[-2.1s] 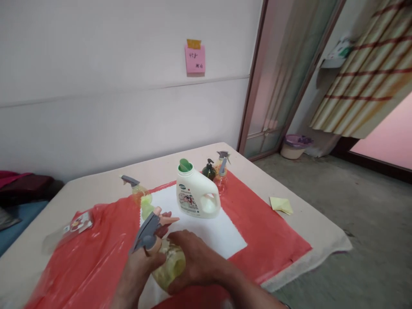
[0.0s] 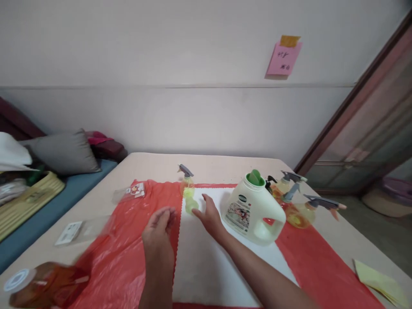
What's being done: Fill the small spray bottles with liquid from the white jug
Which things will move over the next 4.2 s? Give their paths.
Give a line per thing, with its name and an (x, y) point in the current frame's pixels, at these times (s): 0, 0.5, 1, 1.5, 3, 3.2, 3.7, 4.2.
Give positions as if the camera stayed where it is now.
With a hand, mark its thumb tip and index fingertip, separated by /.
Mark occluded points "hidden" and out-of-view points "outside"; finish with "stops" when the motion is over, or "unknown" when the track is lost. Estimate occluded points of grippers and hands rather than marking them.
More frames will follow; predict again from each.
ribbed pale yellow spray bottle: (187, 185) (186, 189) (214, 278) (210, 274) (214, 233) stops
grey spray head with green nozzle and tube: (185, 171) (198, 164) (210, 217) (184, 214) (133, 230) (135, 227) (137, 227) (143, 225)
left hand: (169, 209)/(168, 210) (160, 211)/(161, 210) (224, 235)/(220, 222) (197, 221)/(197, 227) (145, 213)/(151, 217) (149, 211)/(154, 215) (151, 212)/(156, 216) (157, 210)/(161, 216)
right hand: (193, 209)/(201, 194) (184, 188)/(191, 179) (211, 265)/(207, 243) (228, 257)/(195, 273) (211, 247)/(218, 220) (211, 249)/(221, 220) (265, 223)/(263, 216) (282, 211)/(269, 199)

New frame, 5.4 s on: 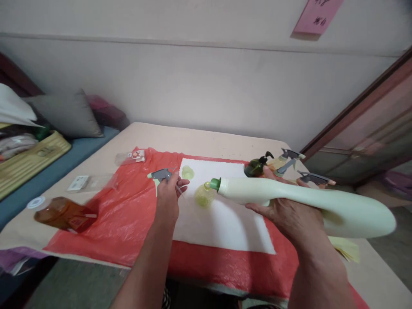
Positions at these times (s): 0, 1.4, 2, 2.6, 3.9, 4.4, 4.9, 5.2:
grey spray head with green nozzle and tube: (161, 175) (162, 176) (162, 176) (162, 176) (176, 190) (185, 200) (193, 211) (194, 210)
left hand: (178, 171)/(179, 176) (180, 171)/(180, 176) (181, 171)/(181, 177) (181, 171)/(181, 177) (190, 184)/(192, 190) unknown
right hand: (250, 199)/(265, 168) (249, 195)/(262, 166) (251, 194)/(261, 165) (251, 193)/(259, 165) (251, 192)/(256, 163) stops

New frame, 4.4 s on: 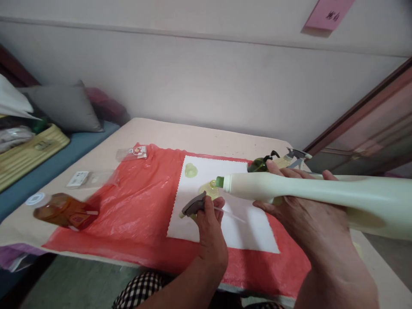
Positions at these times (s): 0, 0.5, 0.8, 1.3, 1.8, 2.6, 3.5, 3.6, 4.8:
grey spray head with green nozzle and tube: (191, 199) (199, 209) (200, 209) (200, 209) (200, 209) (205, 206) (223, 207) (223, 208) (220, 206)

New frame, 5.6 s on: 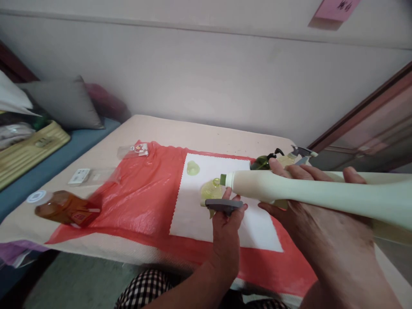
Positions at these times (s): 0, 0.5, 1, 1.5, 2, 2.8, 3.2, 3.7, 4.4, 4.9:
grey spray head with green nozzle and tube: (223, 204) (222, 204) (221, 204) (221, 204) (221, 204) (198, 190) (160, 180) (166, 170) (201, 166) (213, 172)
white jug with green spout: (328, 197) (328, 197) (328, 197) (328, 197) (328, 197) (299, 183) (261, 165) (245, 167) stops
left hand: (245, 203)/(230, 188) (243, 202)/(230, 189) (242, 203)/(230, 189) (240, 201)/(229, 189) (243, 202)/(230, 189) (217, 185)/(209, 174) (175, 168)/(174, 164) (179, 160)/(179, 151) (219, 163)/(212, 152) (227, 175)/(221, 179)
right hand: (271, 193)/(271, 156) (272, 193)/(269, 156) (269, 194)/(267, 159) (269, 196)/(266, 160) (269, 196)/(268, 160) (283, 179)/(294, 166) (263, 168)/(267, 161) (249, 172)/(251, 167) (250, 187)/(257, 173) (237, 194)/(242, 179)

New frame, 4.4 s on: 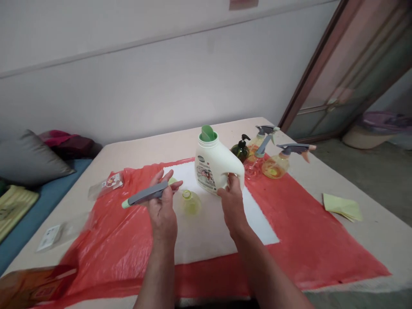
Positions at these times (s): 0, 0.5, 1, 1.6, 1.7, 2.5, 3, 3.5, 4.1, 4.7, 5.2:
ribbed pale yellow spray bottle: (190, 203) (190, 203) (192, 203) (184, 207) (184, 208) (171, 217) (169, 218) (167, 219) (171, 220) (226, 197) (245, 191)
grey spray head with green nozzle and tube: (148, 194) (179, 187) (164, 189) (143, 192) (140, 193) (118, 202) (114, 203) (112, 206) (134, 206) (228, 169) (252, 166)
left hand: (167, 183)/(162, 171) (193, 186)/(191, 191) unknown
right hand: (221, 190)/(225, 170) (211, 201)/(213, 183) (191, 217)/(194, 192) (187, 218)/(191, 195) (185, 220)/(190, 196) (186, 207)/(177, 209) (187, 205)/(175, 213) (183, 210)/(177, 207) (169, 238)/(178, 198) (212, 203)/(233, 177) unknown

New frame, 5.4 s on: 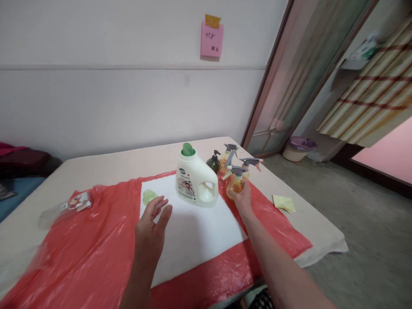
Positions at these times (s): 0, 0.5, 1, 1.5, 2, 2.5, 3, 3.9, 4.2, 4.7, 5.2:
ribbed pale yellow spray bottle: (226, 192) (236, 188) stops
grey spray head with green nozzle and tube: (229, 174) (241, 172) stops
white jug with green spout: (194, 179) (194, 179) (193, 180) (189, 186) (174, 198) (160, 207) (163, 195) (164, 181) (161, 176) (175, 186) (180, 192)
left hand: (169, 203)/(165, 198) (153, 203)/(152, 201) (130, 206)/(129, 204) (155, 206)/(153, 205) (184, 212)/(177, 214) (160, 222)/(155, 215) (163, 217)/(155, 205) (172, 195)/(161, 190) (179, 190)/(170, 188) (194, 203)/(194, 202) unknown

